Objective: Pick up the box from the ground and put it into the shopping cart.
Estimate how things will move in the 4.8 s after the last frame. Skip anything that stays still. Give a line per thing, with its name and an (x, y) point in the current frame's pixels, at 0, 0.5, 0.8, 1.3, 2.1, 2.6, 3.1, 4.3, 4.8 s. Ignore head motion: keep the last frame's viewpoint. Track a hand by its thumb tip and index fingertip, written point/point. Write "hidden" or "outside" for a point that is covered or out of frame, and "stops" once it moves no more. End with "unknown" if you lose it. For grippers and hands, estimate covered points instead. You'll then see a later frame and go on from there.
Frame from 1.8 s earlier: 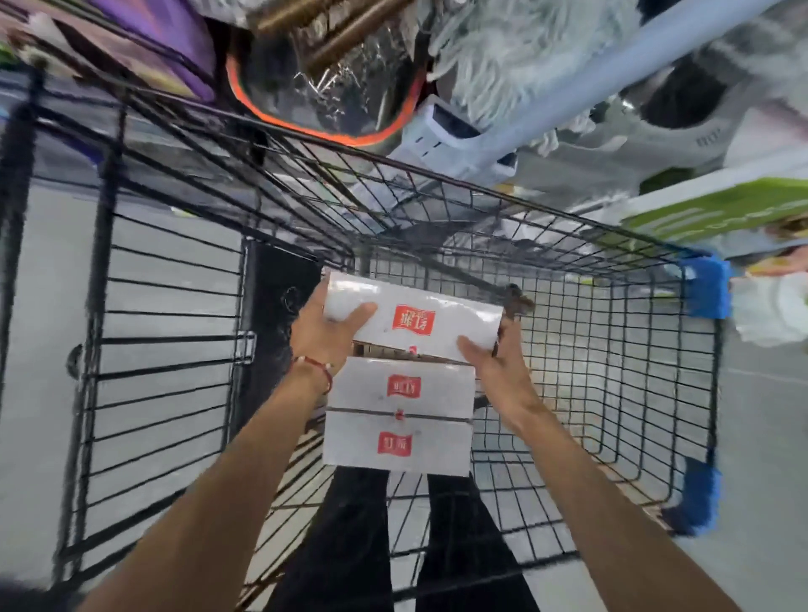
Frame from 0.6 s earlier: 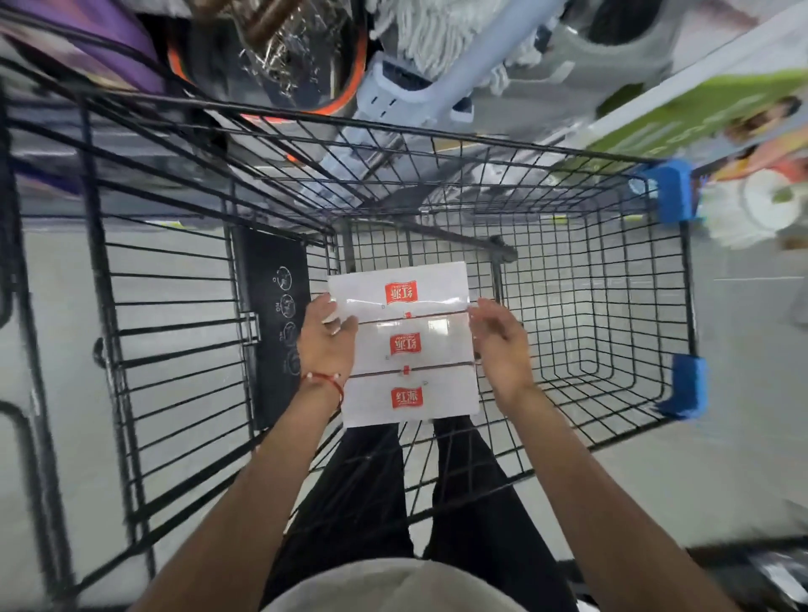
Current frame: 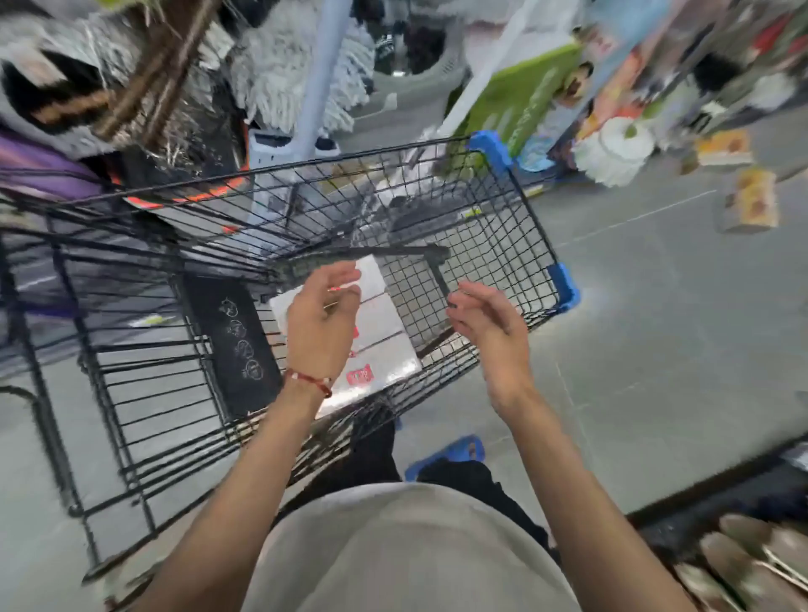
white and yellow snack box: (752, 199) (752, 199) (752, 199) (752, 199) (752, 199) (752, 199) (752, 199) (755, 203) (771, 199)
left hand: (352, 288)/(356, 267) (666, 384)/(685, 370) outside outside outside outside outside (762, 183)/(746, 184) (781, 177)/(769, 171)
right hand: (458, 312)/(455, 289) (755, 447)/(766, 427) outside outside outside outside outside (758, 211)/(766, 214) (789, 210)/(781, 218)

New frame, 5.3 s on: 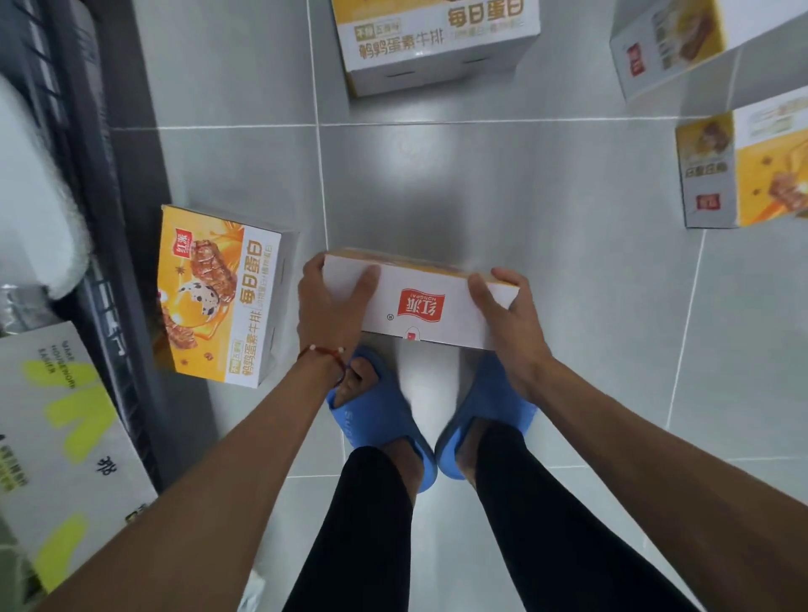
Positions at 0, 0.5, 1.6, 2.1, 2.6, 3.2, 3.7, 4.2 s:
white and yellow snack box: (420, 302) (419, 340) hidden hidden hidden hidden hidden hidden
left hand: (377, 260)/(334, 252) (350, 321)/(273, 287) unknown
right hand: (465, 282)/(489, 272) (466, 370)/(558, 261) unknown

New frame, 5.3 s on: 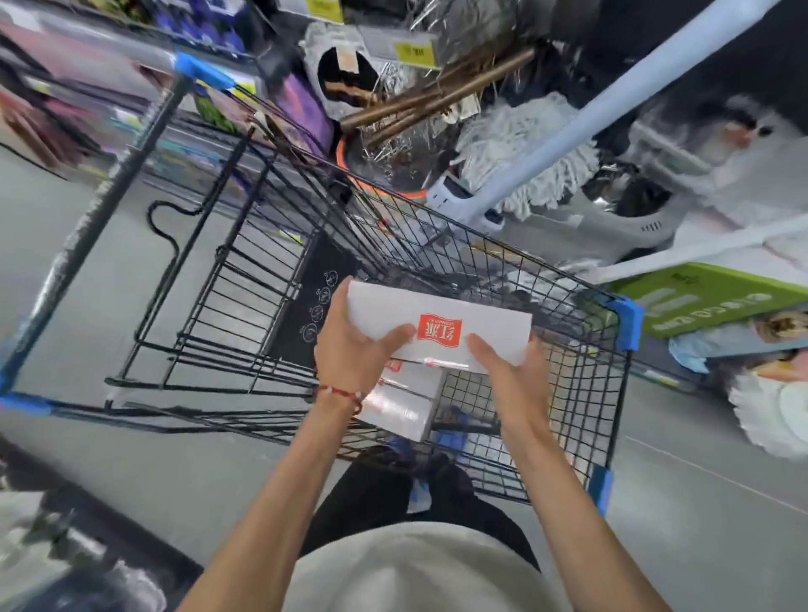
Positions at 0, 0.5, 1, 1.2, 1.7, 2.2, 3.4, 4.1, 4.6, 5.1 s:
white and yellow snack box: (438, 328) (415, 269) (413, 284) (414, 288) (415, 285) (415, 285) hidden hidden hidden hidden
left hand: (419, 325)/(354, 281) (394, 270)/(361, 238) (398, 284)/(375, 256) (401, 285)/(372, 260) (387, 300)/(372, 273) (395, 351)/(397, 324) outside outside outside outside
right hand: (469, 339)/(500, 323) (442, 279)/(472, 267) (437, 294)/(461, 285) (435, 296)/(459, 292) (439, 314)/(453, 306) (452, 381)/(457, 367) outside outside outside outside

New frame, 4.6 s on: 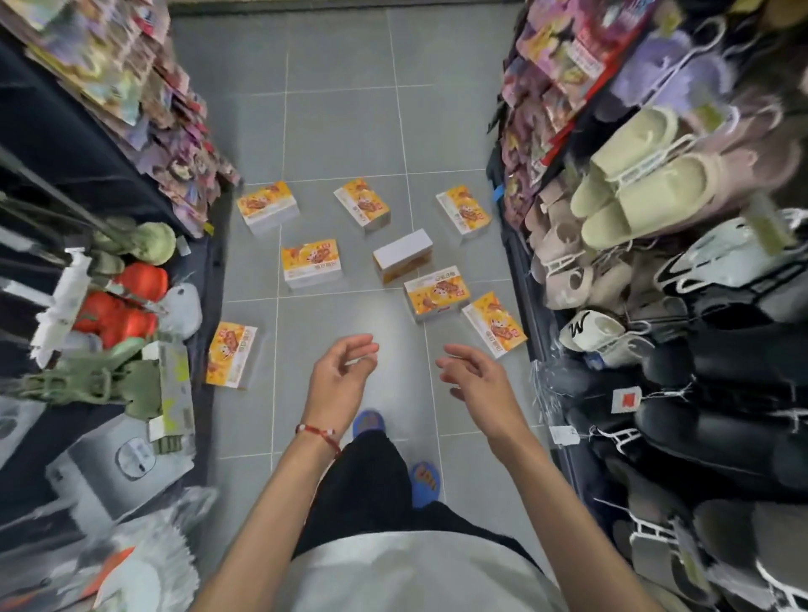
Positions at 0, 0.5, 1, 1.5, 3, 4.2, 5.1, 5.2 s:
white and yellow snack box: (437, 293) (437, 293) (437, 293) (437, 293) (422, 298) (394, 240) (374, 223) (365, 237)
left hand: (371, 360)/(374, 341) (382, 225)/(387, 219) (397, 250)/(400, 244) (412, 292)/(414, 297) (410, 286)/(394, 293) (374, 222)/(361, 232) (339, 219)/(321, 245) (330, 235)/(308, 269)
right hand: (446, 364)/(441, 350) (450, 246)/(449, 242) (444, 257)/(441, 254) (452, 284)/(452, 284) (443, 294)/(451, 300) (429, 225)/(426, 225) (396, 164)/(389, 165) (383, 175)/(375, 176)

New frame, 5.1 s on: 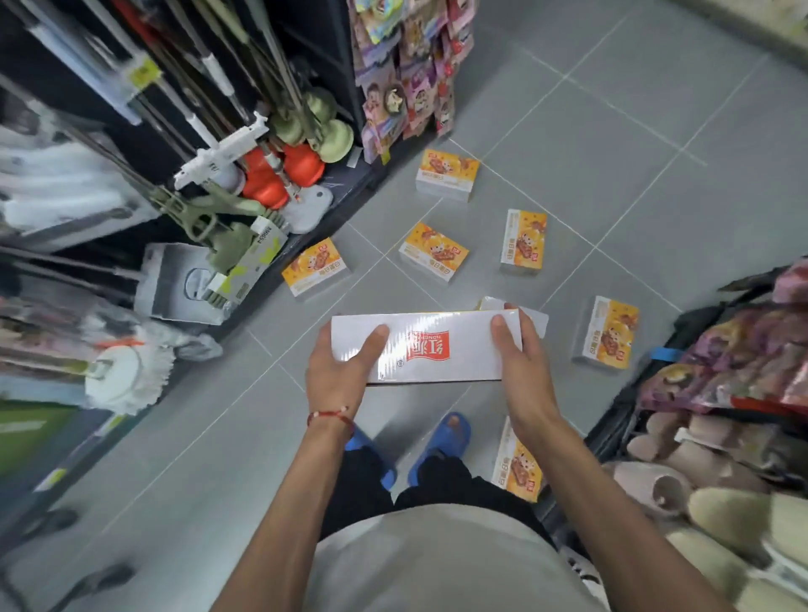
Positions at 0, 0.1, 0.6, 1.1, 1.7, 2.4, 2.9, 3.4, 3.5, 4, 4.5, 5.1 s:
white and yellow snack box: (425, 347) (393, 361) (83, 580) outside outside outside outside outside outside outside outside outside
left hand: (384, 326)/(359, 323) (348, 344)/(323, 339) (54, 570)/(52, 559) outside outside outside outside outside outside outside outside outside
right hand: (501, 317)/(504, 301) (471, 321)/(474, 303) (177, 470)/(182, 454) outside outside outside outside outside outside outside outside outside

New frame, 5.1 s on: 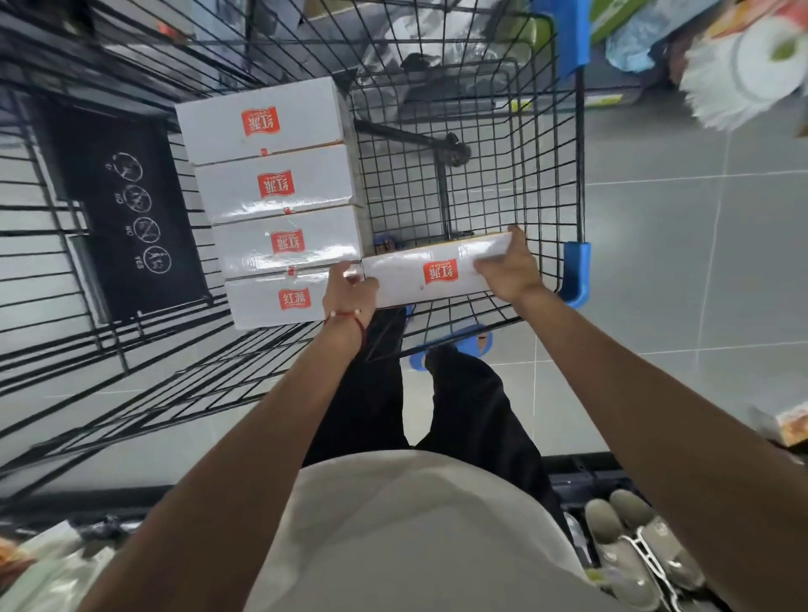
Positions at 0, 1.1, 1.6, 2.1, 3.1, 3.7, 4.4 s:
white and yellow snack box: (438, 270) (629, 414) hidden hidden hidden hidden hidden
left hand: (374, 281)/(353, 265) outside outside outside outside outside outside
right hand: (479, 264)/(511, 225) outside outside outside outside outside outside

